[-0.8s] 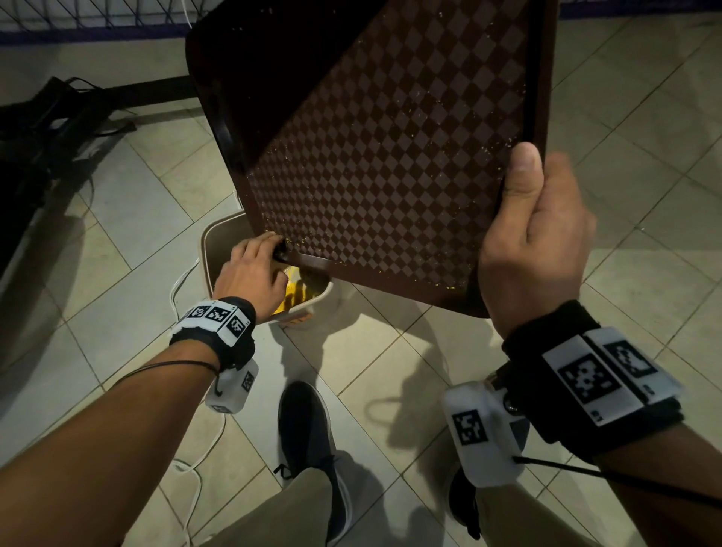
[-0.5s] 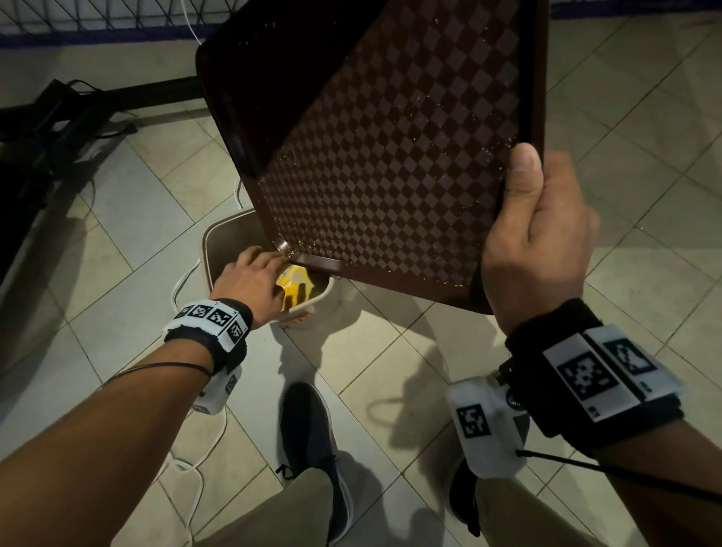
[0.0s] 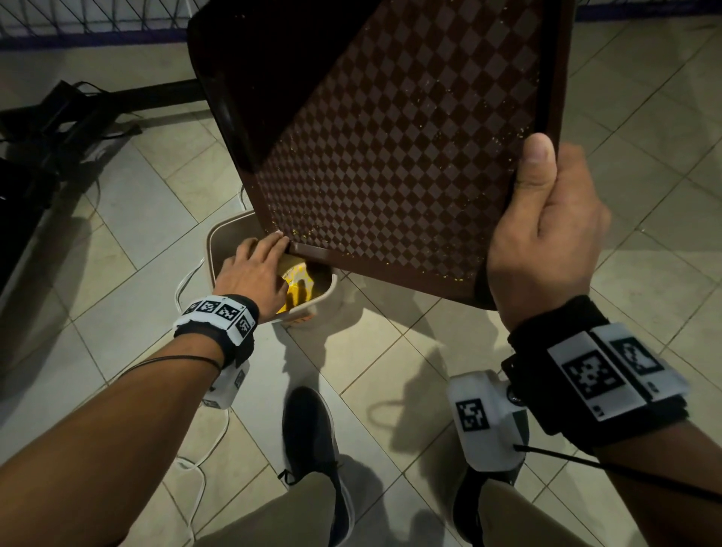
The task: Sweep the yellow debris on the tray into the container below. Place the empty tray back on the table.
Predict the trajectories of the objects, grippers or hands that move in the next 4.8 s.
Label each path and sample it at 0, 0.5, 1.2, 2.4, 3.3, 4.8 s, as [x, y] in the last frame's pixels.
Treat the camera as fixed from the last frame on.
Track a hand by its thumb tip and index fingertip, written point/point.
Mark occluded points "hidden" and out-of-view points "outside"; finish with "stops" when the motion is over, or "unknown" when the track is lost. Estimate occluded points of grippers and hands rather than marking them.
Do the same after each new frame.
brown plastic tray: [389, 118] [394, 148] [415, 256] hidden hidden hidden
left hand: [288, 282]/[284, 237] [244, 239]/[230, 221] [256, 273]/[253, 255] unknown
right hand: [536, 151]/[515, 178] [570, 149]/[543, 196] [592, 254]/[600, 254] unknown

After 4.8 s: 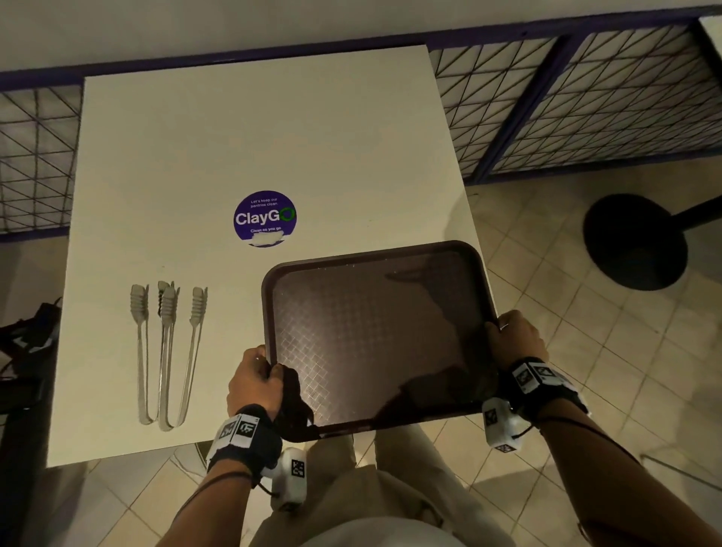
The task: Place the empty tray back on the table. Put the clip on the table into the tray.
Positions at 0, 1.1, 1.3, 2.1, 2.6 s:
metal tongs: [152, 352] [152, 352] [159, 345] [184, 345] [333, 336]
metal tongs: [180, 356] [180, 356] [180, 356] [227, 353] [386, 337]
left hand: [277, 367]/[268, 355] [130, 372]/[124, 366] [139, 362]/[134, 355] [165, 372]/[163, 358] [324, 357]/[319, 337]
right hand: [489, 324]/[499, 325] [201, 356]/[225, 356] [186, 356]/[217, 357] [234, 351]/[237, 359] [396, 330]/[403, 333]

